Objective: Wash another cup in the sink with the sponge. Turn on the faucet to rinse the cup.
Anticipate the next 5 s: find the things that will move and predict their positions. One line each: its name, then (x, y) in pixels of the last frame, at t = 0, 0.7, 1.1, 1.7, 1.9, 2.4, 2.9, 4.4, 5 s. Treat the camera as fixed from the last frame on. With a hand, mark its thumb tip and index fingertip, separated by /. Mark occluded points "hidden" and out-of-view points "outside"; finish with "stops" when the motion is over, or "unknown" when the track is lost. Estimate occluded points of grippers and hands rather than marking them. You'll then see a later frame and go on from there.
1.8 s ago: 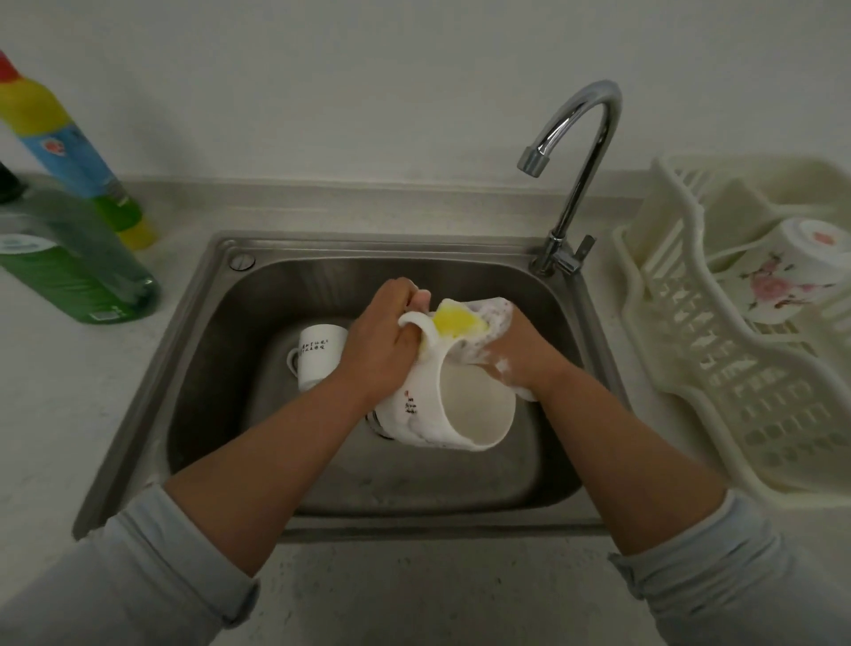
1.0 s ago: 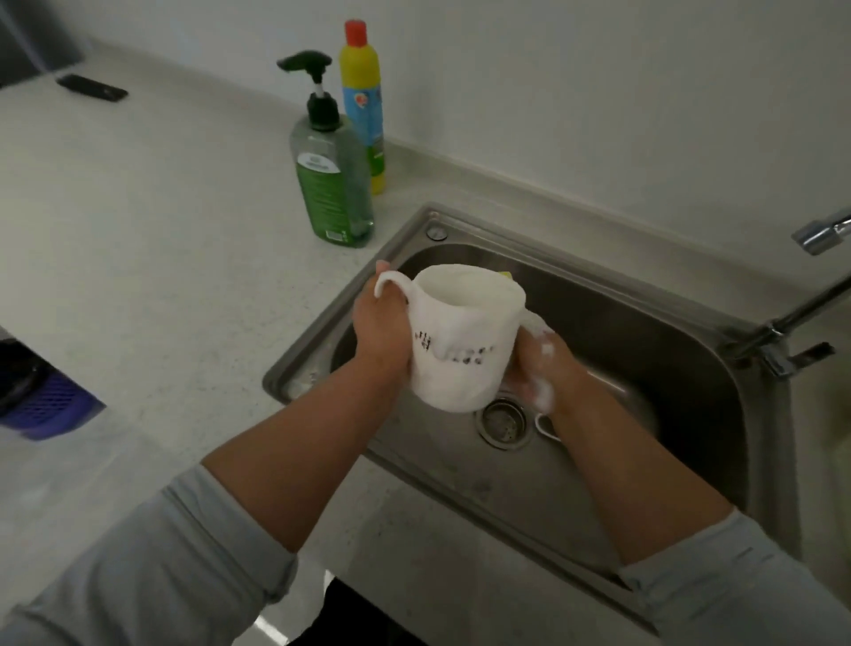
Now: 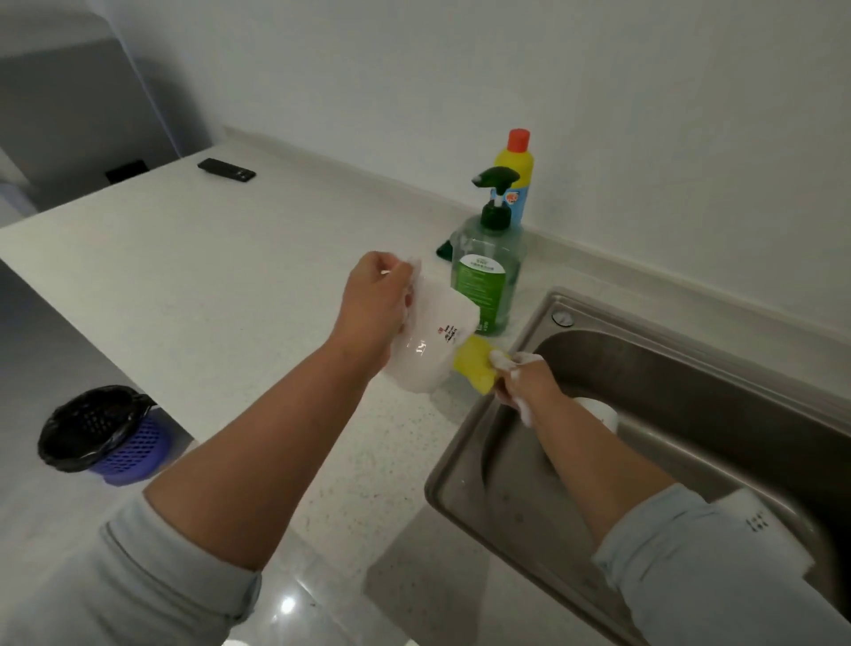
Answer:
white mug with pink flowers: (431, 333) (562, 377) outside outside outside outside outside outside outside
left hand: (410, 259)/(402, 274) (555, 303)/(569, 307) (843, 429)/(833, 449) outside outside outside outside outside/(842, 474) outside/(826, 463)
right hand: (491, 353)/(490, 358) (612, 350)/(558, 369) outside/(816, 472) outside outside outside outside outside outside

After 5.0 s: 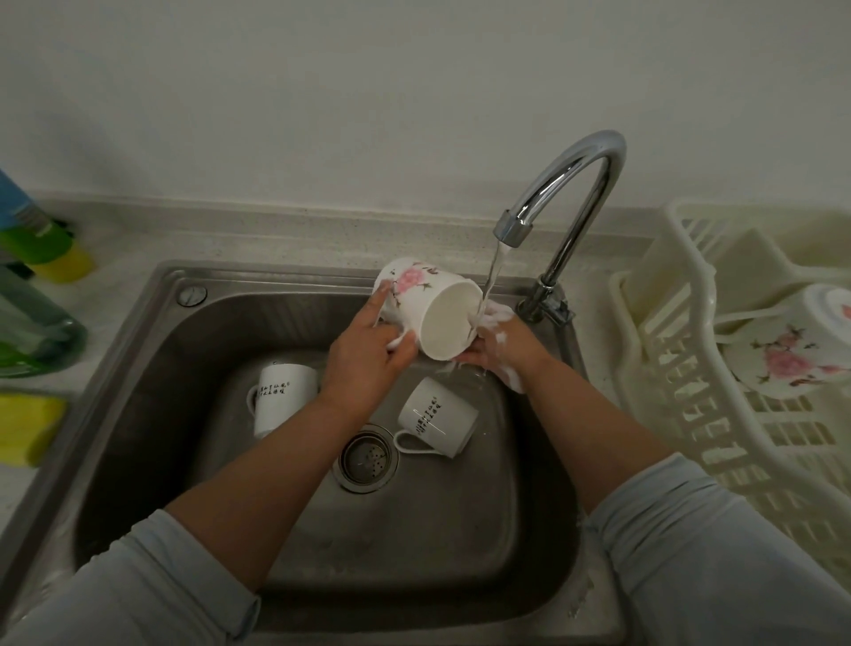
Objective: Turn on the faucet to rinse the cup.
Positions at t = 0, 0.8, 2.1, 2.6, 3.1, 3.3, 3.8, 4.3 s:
white mug with pink flowers: (429, 306) (485, 393) (448, 404) (426, 384) (442, 326) (465, 322) (493, 313) (502, 355)
left hand: (423, 335)/(402, 359) (442, 388)/(453, 391) (433, 368)/(423, 380) (424, 351)/(404, 369) (420, 338)/(409, 348) (430, 343)/(426, 351) (450, 331)/(465, 324) (466, 360)/(482, 363)
right hand: (460, 314)/(450, 307) (495, 327)/(483, 370) (464, 373)/(464, 394) (427, 415)/(433, 380) (470, 319)/(441, 319) (498, 308)/(465, 301) (534, 285)/(511, 284) (539, 322)/(529, 330)

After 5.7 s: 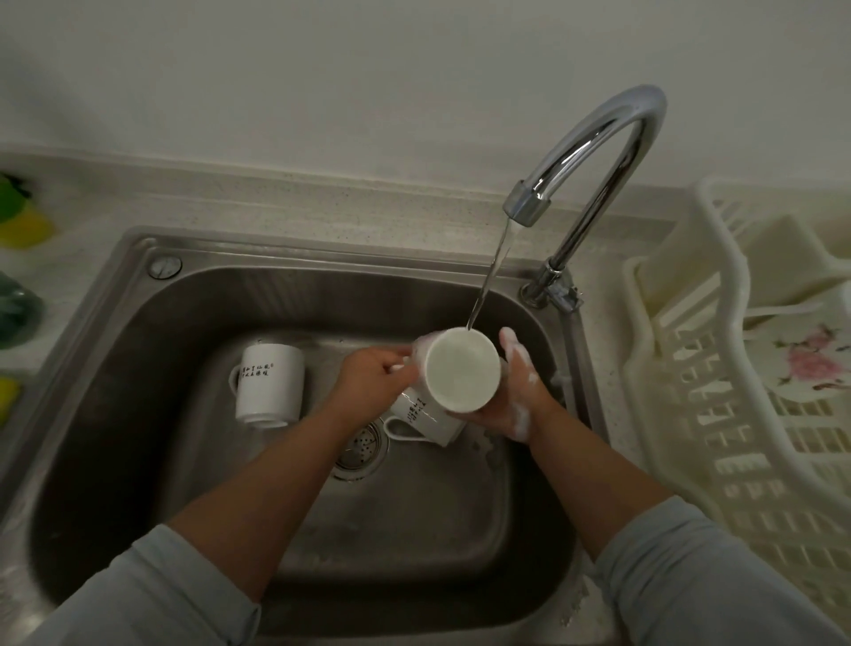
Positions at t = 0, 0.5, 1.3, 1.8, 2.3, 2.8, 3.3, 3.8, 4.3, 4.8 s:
white mug with pink flowers: (457, 370) (424, 397) (427, 418) (461, 365) (501, 333) (518, 329) (496, 304) (512, 300) (499, 269) (441, 263)
left hand: (416, 368)/(419, 374) (391, 442)/(367, 443) (397, 390)/(390, 401) (416, 357)/(432, 359) (460, 342)/(475, 342) (470, 339)/(484, 337) (450, 308)/(446, 323) (463, 302)/(465, 321) (445, 274)/(425, 291) (405, 274)/(388, 291)
right hand: (500, 334)/(460, 349) (427, 386)/(415, 391) (439, 385)/(472, 381) (490, 329)/(475, 335) (521, 300)/(514, 300) (541, 300)/(531, 296) (533, 287)/(525, 275) (558, 288)/(545, 267) (539, 263)/(522, 239) (492, 265)/(466, 256)

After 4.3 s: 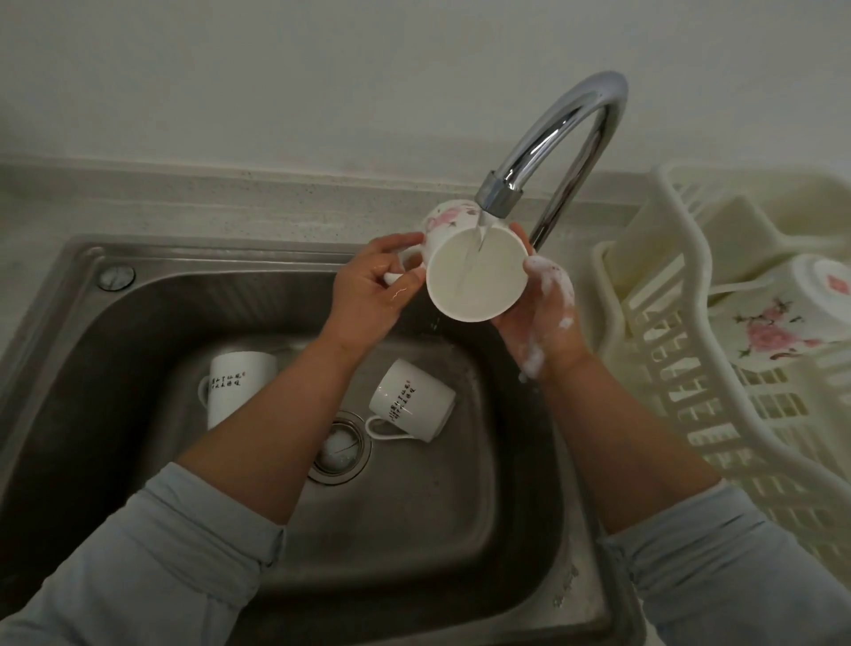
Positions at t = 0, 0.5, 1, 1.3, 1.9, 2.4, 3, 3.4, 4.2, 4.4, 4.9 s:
white mug with pink flowers: (473, 262) (415, 259) (390, 335) (390, 364) (456, 399) (466, 363) (429, 323) (438, 377) (421, 368) (433, 393) (449, 469)
left hand: (419, 269)/(400, 288) (378, 272)/(362, 291) (388, 289)/(362, 306) (376, 331)/(370, 283) (397, 373)/(424, 367) (419, 347)/(429, 350) (387, 304)/(387, 300) (397, 348)/(398, 357) (380, 355)/(383, 362) (394, 369)/(399, 378) (402, 464)/(410, 473)
right hand: (514, 254)/(495, 230) (466, 258)/(440, 250) (440, 325)/(415, 337) (440, 343)/(420, 354) (485, 340)/(462, 358) (492, 322)/(482, 333) (464, 302)/(445, 310) (473, 339)/(449, 348) (450, 350)/(443, 353) (467, 347)/(445, 369) (439, 389)/(459, 456)

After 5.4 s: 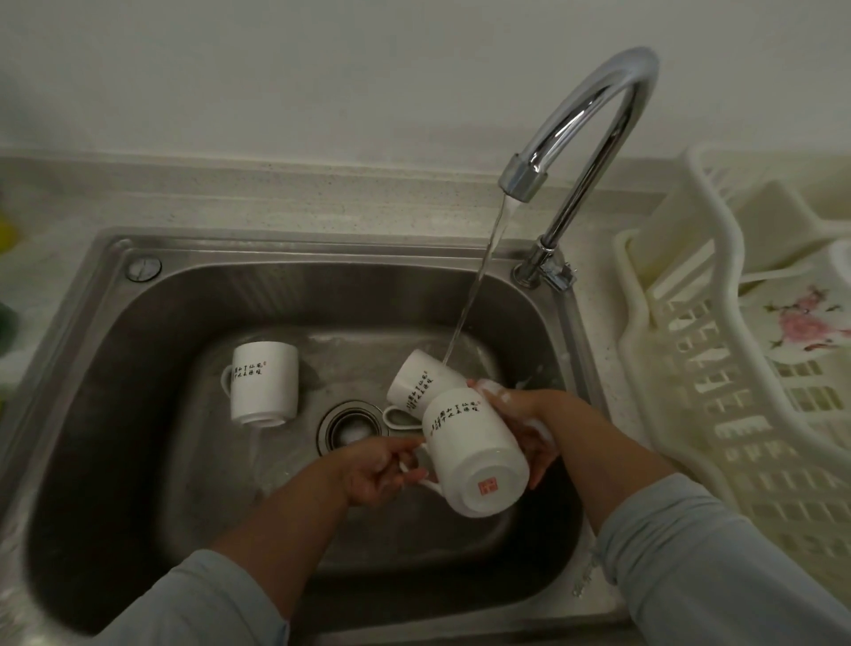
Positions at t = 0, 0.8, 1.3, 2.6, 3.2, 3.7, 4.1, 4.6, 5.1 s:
white mug with pink flowers: (475, 452) (446, 391) (469, 326) (443, 332) (427, 353) (410, 336) (420, 333) (424, 322) (439, 333)
left hand: (422, 445)/(416, 460) (409, 369)/(410, 379) (431, 320)/(417, 330) (402, 320)/(401, 319) (392, 337)/(394, 354) (391, 273)/(417, 310) (389, 275)/(410, 322) (402, 267)/(428, 304) (411, 280)/(434, 328)
right hand: (467, 379)/(491, 440) (484, 350)/(448, 374) (505, 291)/(488, 309) (473, 305)/(445, 311) (460, 297)/(443, 311) (440, 278)/(425, 297) (442, 271)/(448, 275) (420, 283)/(450, 264) (460, 256)/(451, 262)

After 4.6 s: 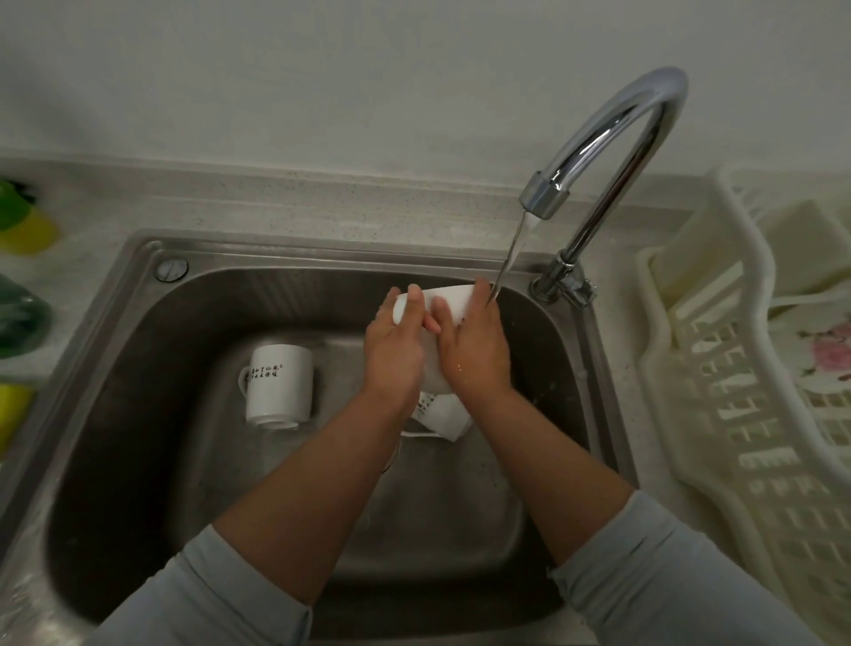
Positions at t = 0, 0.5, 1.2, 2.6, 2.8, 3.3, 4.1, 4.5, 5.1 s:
white mug with pink flowers: (440, 333) (454, 345) (485, 360) (451, 337) (459, 338) (455, 349) (506, 335) (516, 341) (523, 342)
left hand: (420, 277)/(445, 315) (428, 291)/(450, 340) (478, 305)/(480, 355) (462, 329)/(440, 282) (468, 331)/(438, 278) (454, 322)/(444, 294) (492, 318)/(497, 283) (510, 329)/(525, 290) (526, 318)/(527, 276)
right hand: (437, 293)/(469, 275) (479, 268)/(470, 273) (526, 303)/(472, 318) (439, 279)/(440, 292) (448, 267)/(439, 293) (446, 298)/(453, 315) (493, 307)/(495, 301) (511, 320)/(508, 309) (520, 315)/(512, 313)

